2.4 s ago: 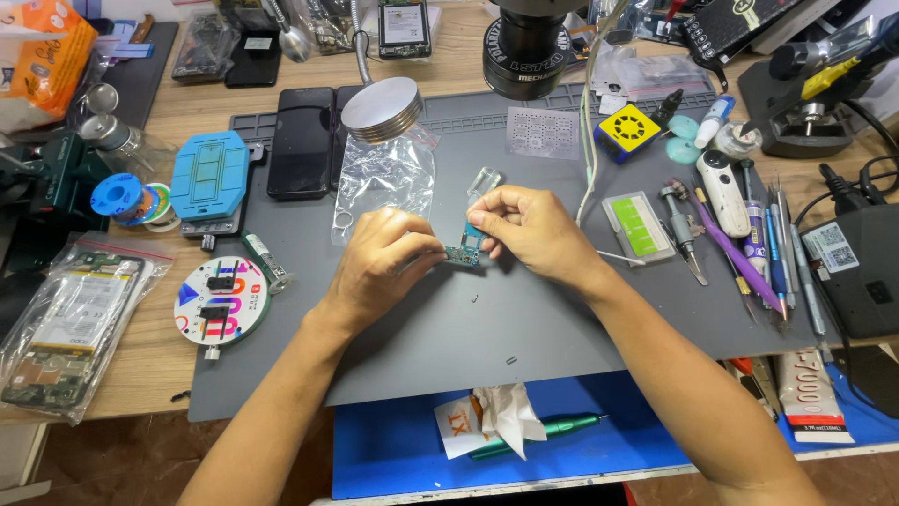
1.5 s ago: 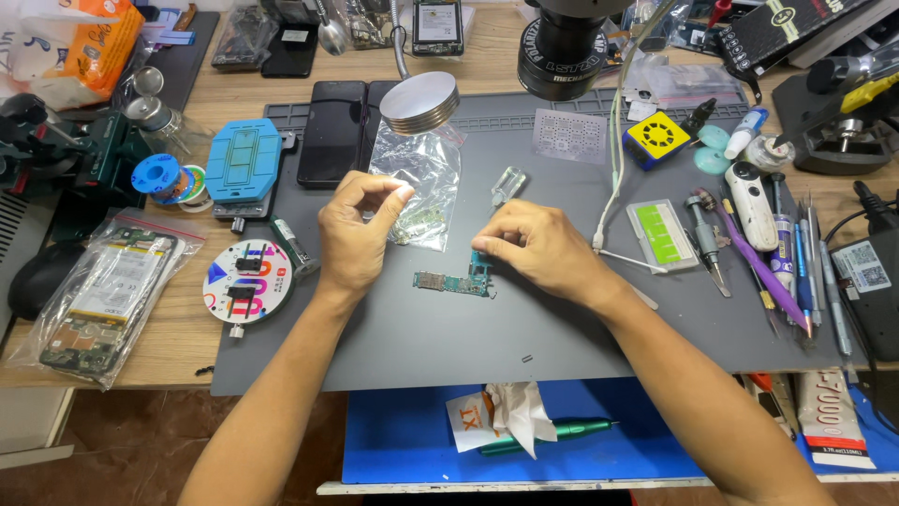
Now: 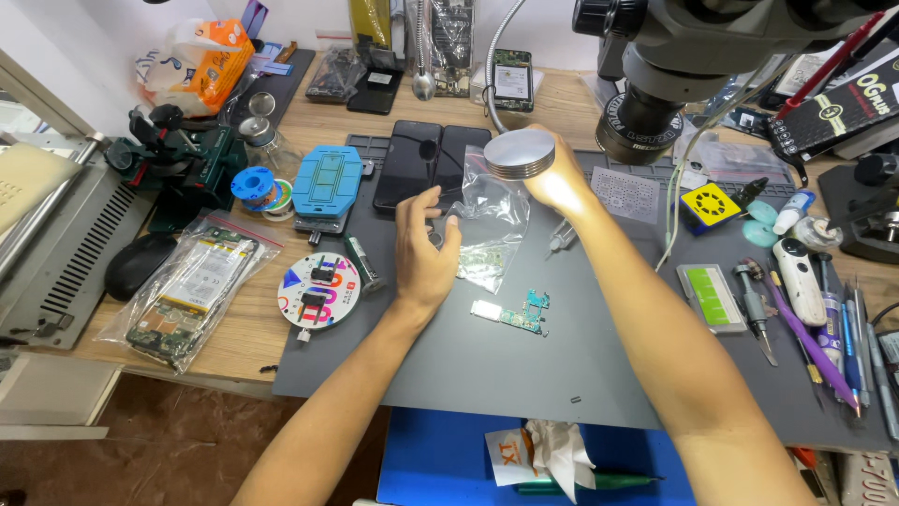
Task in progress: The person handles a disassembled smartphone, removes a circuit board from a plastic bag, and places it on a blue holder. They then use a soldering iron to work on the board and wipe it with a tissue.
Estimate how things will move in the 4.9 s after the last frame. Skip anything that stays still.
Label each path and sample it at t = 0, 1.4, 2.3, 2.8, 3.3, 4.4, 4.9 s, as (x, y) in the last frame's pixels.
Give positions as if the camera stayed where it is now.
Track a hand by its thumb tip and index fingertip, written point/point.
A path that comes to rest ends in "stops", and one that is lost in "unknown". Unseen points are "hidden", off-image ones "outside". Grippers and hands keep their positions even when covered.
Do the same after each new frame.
clear zip bag with green board: (490, 225) (509, 251) (504, 246) (502, 237) (520, 228) (500, 201) (535, 180)
left hand: (451, 221)/(437, 191) (497, 237)/(490, 234) (489, 229)/(486, 227) (474, 218)/(481, 211) (477, 222)/(477, 215) (469, 206)/(458, 197) (520, 138)/(505, 120)
right hand: (511, 152)/(510, 147) (548, 212)/(547, 215) (549, 217)/(545, 210) (563, 209)/(561, 204) (603, 185)/(595, 183) (592, 209)/(592, 195) (608, 211)/(632, 189)

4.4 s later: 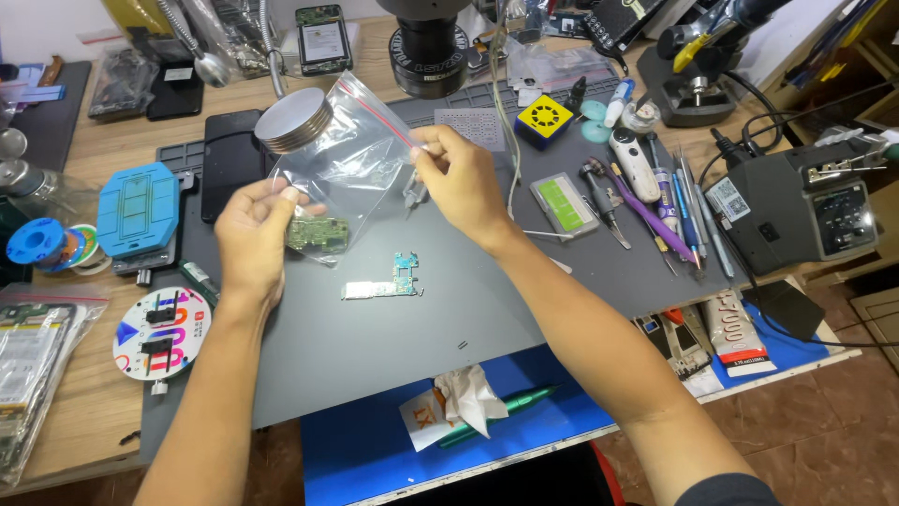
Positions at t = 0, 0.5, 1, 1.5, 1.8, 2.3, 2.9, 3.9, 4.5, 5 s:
teal L-shaped phone circuit board: (388, 285) (388, 285) (388, 285) (388, 285) (387, 286) (388, 288) (410, 260) (406, 281) stops
clear zip bag with green board: (341, 171) (376, 138) stops
blue octagonal board holder: (138, 209) (138, 209) (138, 209) (138, 209) (139, 202) (139, 199) (399, 289) (407, 286) (386, 298) (385, 294)
blue wire spool: (39, 243) (39, 243) (39, 243) (39, 243) (39, 243) (8, 258) (25, 255) stops
left hand: (294, 188)/(283, 182) (327, 99)/(305, 83) (363, 304)/(363, 271) (347, 294)/(331, 261) (174, 214)/(84, 196) (175, 214)/(87, 191) (394, 342)/(349, 229) (405, 327)/(385, 260) (388, 345)/(367, 268) (395, 345)/(360, 263)
right hand: (418, 154)/(414, 139) (446, 150)/(460, 121) (474, 193)/(474, 176) (479, 246)/(482, 227) (394, 295)/(381, 265) (387, 297)/(376, 255) (413, 267)/(406, 219) (489, 262)/(497, 270) (512, 258)/(537, 275) outside

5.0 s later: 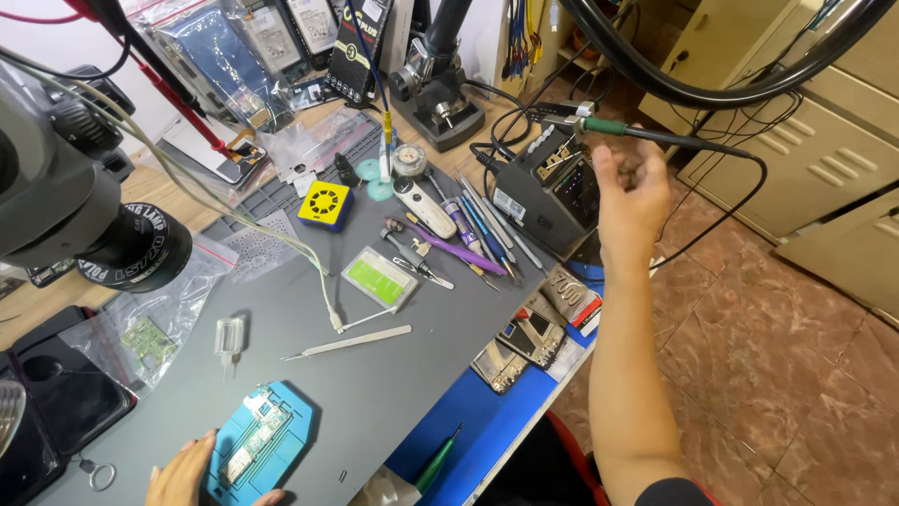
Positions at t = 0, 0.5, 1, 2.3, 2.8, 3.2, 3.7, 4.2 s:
teal L-shaped phone circuit board: (257, 440) (257, 440) (257, 440) (239, 446) (227, 453) stops
blue octagonal board holder: (260, 446) (263, 446) (262, 448) (240, 452) stops
green and black soldering iron: (628, 131) (627, 129) (641, 194) (303, 441) (306, 446) (309, 447) (301, 451) (304, 454)
left hand: (291, 495)/(212, 437) (285, 489)/(211, 441) (291, 496)/(213, 443) (221, 499)/(196, 481) (210, 501)/(188, 496) (209, 492)/(193, 491) (207, 493)/(191, 489) outside/(84, 491)
right hand: (601, 154)/(636, 129) (625, 124)/(621, 120) (635, 186)/(629, 185) (289, 453)/(279, 434) (290, 459)/(278, 447) (299, 459)/(286, 439) stops

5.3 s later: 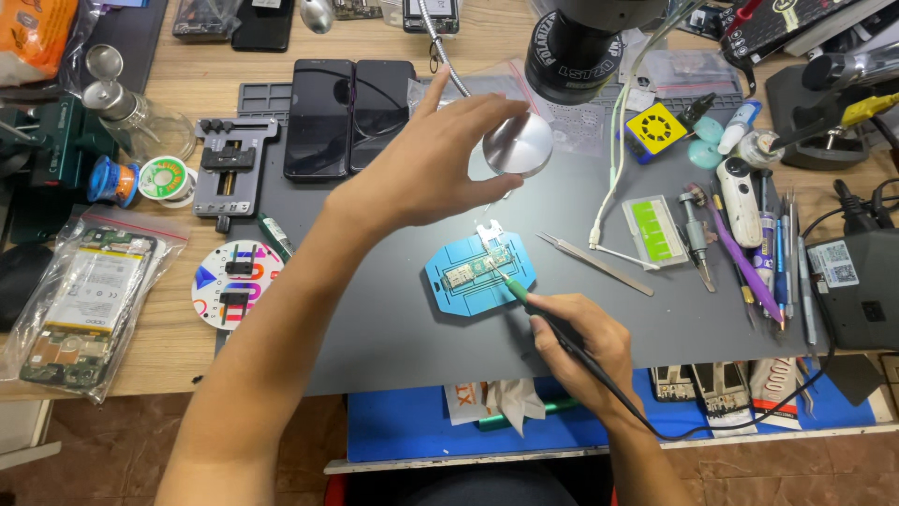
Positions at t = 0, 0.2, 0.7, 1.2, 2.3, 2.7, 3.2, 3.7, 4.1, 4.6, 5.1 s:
silver gooseneck lamp: (517, 143) (506, 146) (469, 163) stops
left hand: (520, 184)/(526, 107) (518, 185)/(523, 124) (467, 198)/(472, 153) (449, 120)/(433, 76) (454, 287)/(445, 269) stops
right hand: (537, 320)/(531, 301) (538, 320)/(531, 301) (539, 317)/(533, 301) (537, 317)/(530, 300) (538, 313)/(535, 295) (537, 310)/(535, 292) (537, 309)/(534, 292) (538, 305)/(533, 292) stops

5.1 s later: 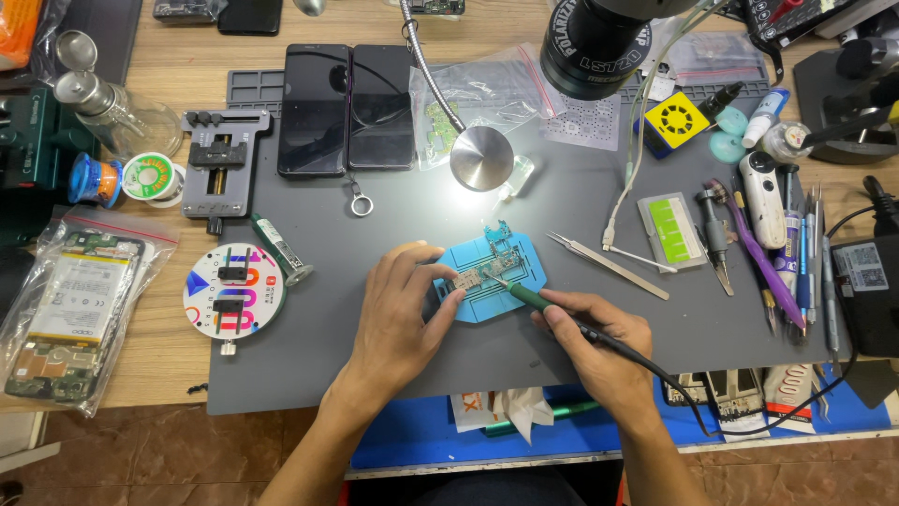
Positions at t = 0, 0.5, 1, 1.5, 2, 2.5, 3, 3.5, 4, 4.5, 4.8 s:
green and black soldering iron: (566, 319) (566, 319) (563, 319) (566, 317) (565, 320) (563, 320) (566, 319) (565, 320) (564, 320) (591, 314) (586, 319)
right hand: (552, 310)/(545, 295) (549, 310)/(542, 297) (547, 310)/(540, 295) (551, 307)/(545, 295) (547, 311)/(541, 295) (547, 312)/(542, 295) (549, 311)/(543, 296) (550, 313)/(544, 299) (547, 314)/(542, 299) (575, 307)/(572, 290) (572, 315)/(573, 298)

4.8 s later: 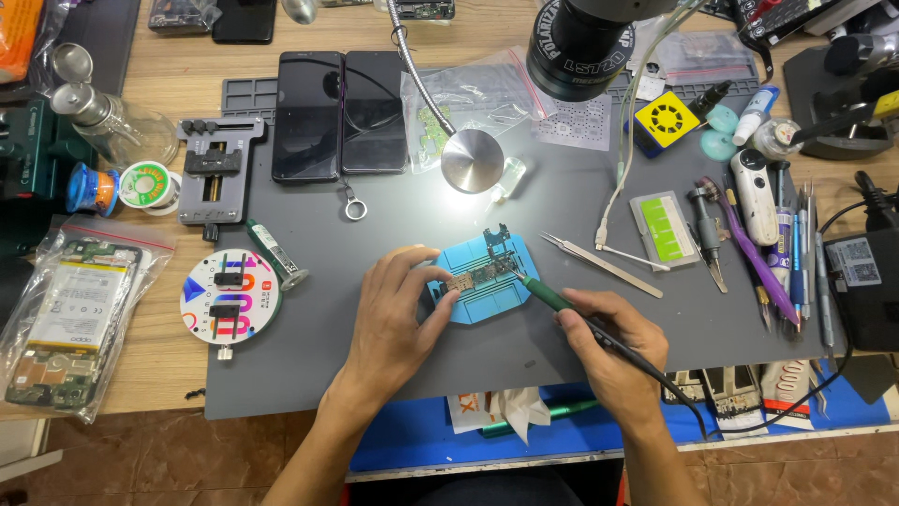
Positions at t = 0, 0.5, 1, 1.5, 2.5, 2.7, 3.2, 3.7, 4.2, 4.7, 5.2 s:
green and black soldering iron: (579, 318) (570, 334) (564, 333) stops
right hand: (565, 315)/(565, 298) (563, 336)/(561, 318) (556, 331)/(554, 312) (551, 336)/(549, 318) (548, 335)/(546, 315) (548, 335)/(547, 315) (548, 335)/(546, 315) (547, 337)/(547, 316) stops

